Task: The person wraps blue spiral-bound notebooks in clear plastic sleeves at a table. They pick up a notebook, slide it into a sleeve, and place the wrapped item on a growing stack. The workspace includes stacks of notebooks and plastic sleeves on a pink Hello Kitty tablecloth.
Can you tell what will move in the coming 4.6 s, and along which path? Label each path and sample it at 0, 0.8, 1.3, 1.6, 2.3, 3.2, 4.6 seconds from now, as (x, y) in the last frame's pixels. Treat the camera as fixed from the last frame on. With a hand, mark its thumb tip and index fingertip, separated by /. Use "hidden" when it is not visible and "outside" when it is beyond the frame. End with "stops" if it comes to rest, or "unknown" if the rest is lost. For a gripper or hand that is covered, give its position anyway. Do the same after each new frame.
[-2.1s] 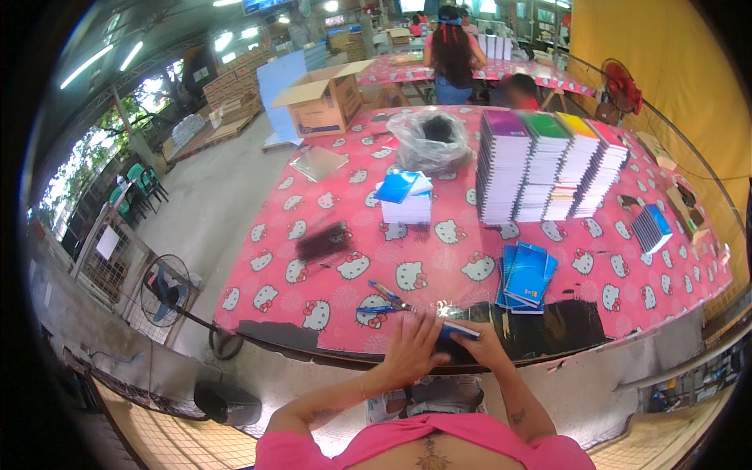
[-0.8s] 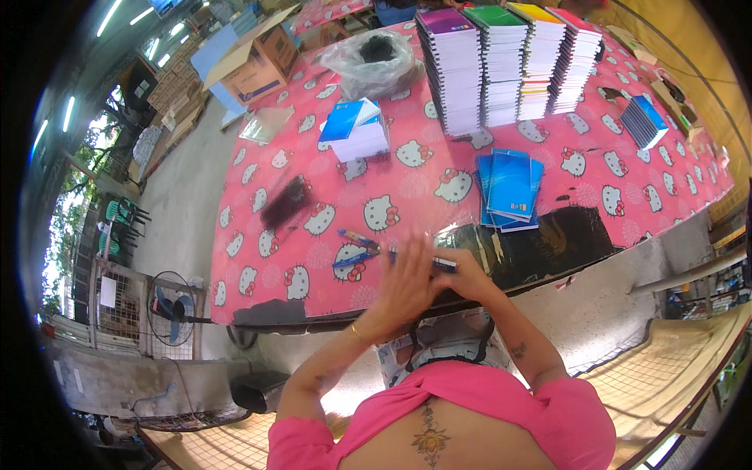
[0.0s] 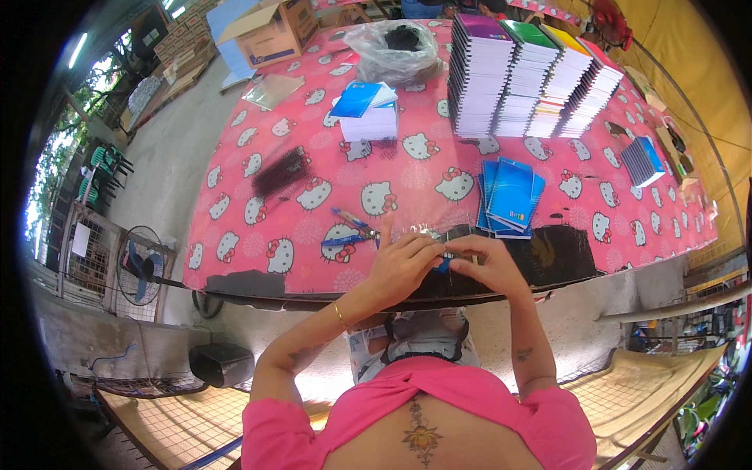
blue spiral notebook: (443, 261) (436, 259) (442, 238) (442, 239) (442, 238) (519, 193) (522, 193)
blue spiral notebook: (357, 100) (357, 100) (357, 100) (357, 100) (357, 100) (357, 100) (405, 114)
blue-handled pliers: (353, 231) (353, 231) (385, 238) (398, 245) (390, 238) (354, 230) (354, 230)
left hand: (437, 260)/(441, 248) (420, 253)/(422, 230) (383, 231)/(388, 235) (396, 229)/(403, 247) (396, 235)/(395, 242) (400, 152)/(396, 131) (383, 141)/(389, 124)
right hand: (451, 265)/(446, 247) (451, 259)/(449, 246) (442, 278)/(435, 266) (440, 279)/(434, 266) (441, 279)/(434, 265) (532, 220)/(539, 207) (489, 252)/(506, 237)

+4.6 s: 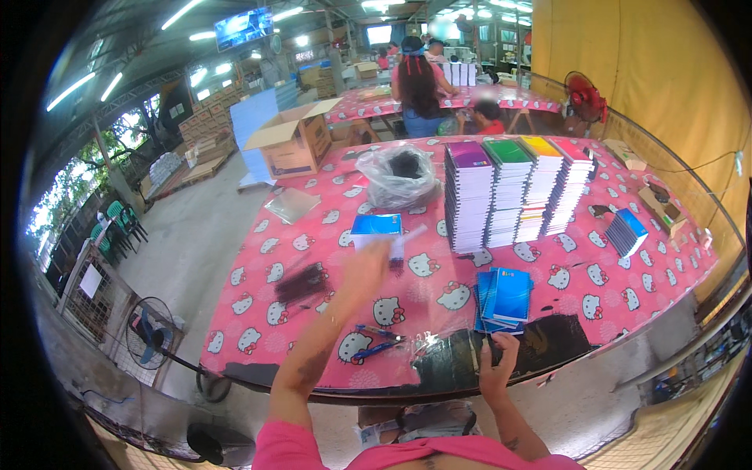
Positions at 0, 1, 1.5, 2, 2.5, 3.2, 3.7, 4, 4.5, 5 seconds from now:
blue spiral notebook: (403, 239) (438, 346) (438, 347) (437, 347) (436, 347) (436, 350) (435, 350) (433, 352) (435, 349) (433, 362)
black spiral binding coil: hidden hidden (320, 294) (389, 345) (393, 340) (386, 349) (404, 341) hidden hidden hidden
left hand: (386, 263)/(389, 247) (423, 354)/(428, 332) (335, 308)/(335, 300) (400, 343)/(399, 336) (404, 340)/(407, 333) (397, 330)/(408, 339) (408, 345)/(412, 333) (415, 349)/(415, 331) (426, 361)/(410, 328) (436, 360)/(417, 323)
right hand: (482, 349)/(496, 333) (448, 355)/(448, 344) (449, 352)/(447, 341) (448, 352)/(445, 342) (448, 353)/(445, 344) (448, 356)/(441, 345) (448, 355)/(444, 345) (447, 356)/(444, 345) (443, 352)/(442, 340) (440, 359)/(437, 345)

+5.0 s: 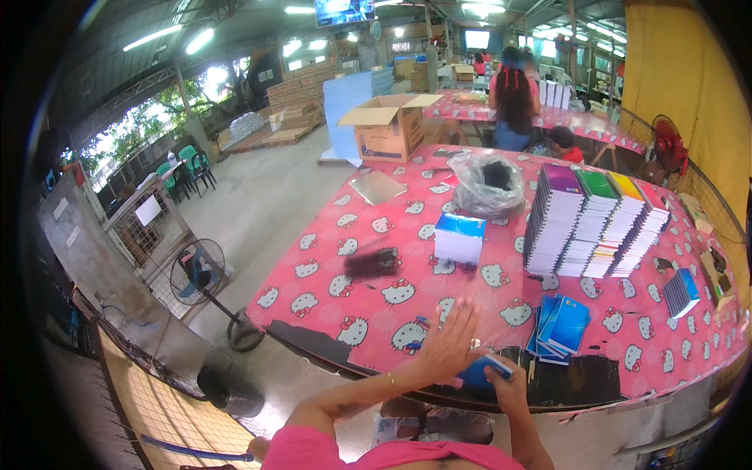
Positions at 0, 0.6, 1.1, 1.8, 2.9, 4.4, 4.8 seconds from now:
blue spiral notebook: (484, 370) (495, 367) (491, 368) (491, 368) (501, 374) (500, 356) (499, 356)
blue-handled pliers: (418, 335) (418, 335) (418, 335) (418, 335) (418, 335) (467, 350) (462, 349)
left hand: (485, 370)/(480, 330) (492, 380)/(491, 341) (486, 392)/(487, 354) (494, 393)/(501, 359) (498, 374)/(504, 362) (467, 337)/(468, 348) (463, 339)/(463, 347)
right hand: (489, 369)/(490, 356) (491, 373)/(492, 362) (485, 375)/(486, 357) (484, 375)/(484, 365) (512, 369)/(516, 368) (492, 385)/(494, 368) (493, 384)/(494, 367)

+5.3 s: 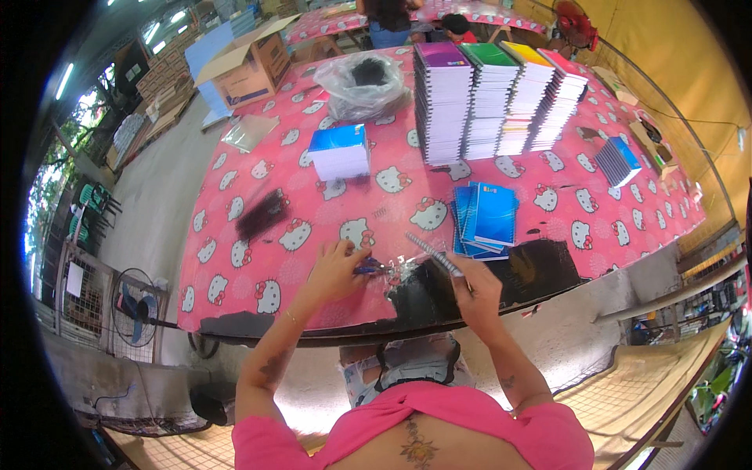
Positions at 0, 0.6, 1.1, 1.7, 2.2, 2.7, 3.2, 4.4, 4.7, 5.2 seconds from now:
blue spiral notebook: (436, 256) (491, 212) stops
blue spiral notebook: (338, 137) (341, 136) (395, 185) (427, 280) (421, 282) (418, 281) (416, 285) (419, 287) (419, 294) (419, 281)
black spiral binding coil: hidden hidden hidden hidden (267, 209) (364, 279) (372, 276) hidden hidden hidden
left hand: (367, 275)/(368, 248) (344, 164)/(339, 149) (370, 195)/(378, 174) (278, 220)/(272, 205) (284, 215)/(280, 207) (374, 279)/(373, 267) (380, 281)/(381, 266) (414, 293)/(394, 250) (423, 295)/(404, 250) (439, 314)/(430, 268)
right hand: (456, 280)/(451, 260) (410, 300)/(411, 278) (426, 287)/(447, 258) (440, 286)/(447, 271) (433, 287)/(430, 276) (429, 287)/(424, 274) (431, 289)/(424, 277) (431, 285)/(430, 267) (429, 287)/(427, 269) (434, 282)/(432, 270)

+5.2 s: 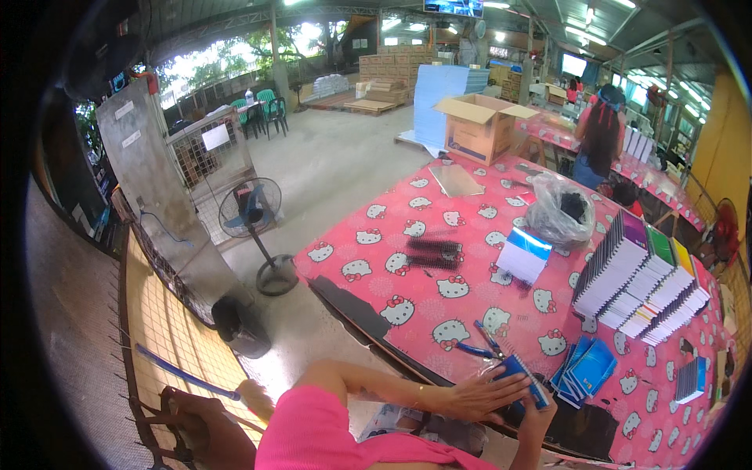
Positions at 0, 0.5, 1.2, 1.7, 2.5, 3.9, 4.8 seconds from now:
blue spiral notebook: (523, 380) (514, 379) (520, 386) (525, 394) (543, 378) (529, 380) (597, 366)
blue-handled pliers: (483, 344) (483, 344) (483, 344) (483, 344) (494, 348) (500, 361) (490, 340)
left hand: (510, 413)/(535, 376) (517, 417)/(540, 381) (515, 401)/(531, 381) (521, 392)/(529, 386) (511, 348)/(518, 331) (501, 359)/(501, 350) (530, 277)/(540, 263)
right hand: (527, 389)/(530, 380) (516, 394)/(519, 387) (510, 393)/(514, 381) (529, 401)/(535, 388) (536, 399)/(546, 386) (512, 408)/(519, 389) (570, 377)/(584, 365)

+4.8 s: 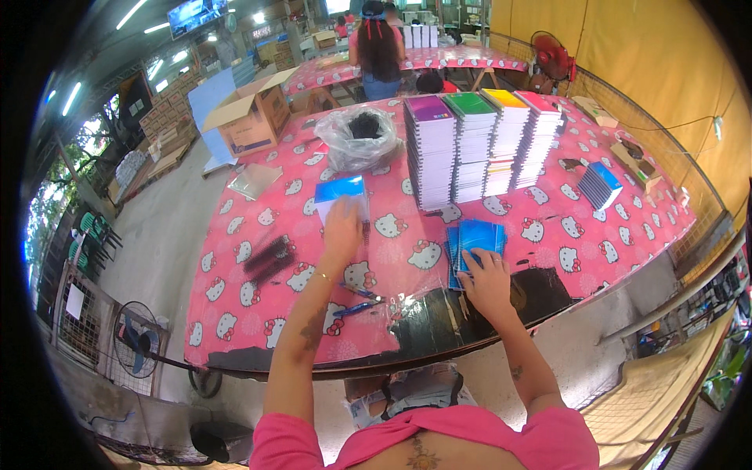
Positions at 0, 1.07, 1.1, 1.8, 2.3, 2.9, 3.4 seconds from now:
blue spiral notebook: (481, 244) (466, 250) (465, 249) hidden hidden hidden hidden
pile of blue spiral notebooks: (474, 256) (462, 261) (461, 261) (465, 300) stops
left hand: (357, 218)/(357, 201) (453, 244)/(447, 241) (452, 246)/(445, 242) (454, 327)/(451, 269) (453, 325)/(451, 270) (459, 322)/(451, 261) (461, 313)/(455, 274)
right hand: (464, 272)/(467, 253) (468, 244)/(479, 229) (469, 243)/(480, 230) (451, 326)/(506, 277) (457, 330)/(507, 276) (453, 324)/(498, 277) (463, 315)/(487, 276)

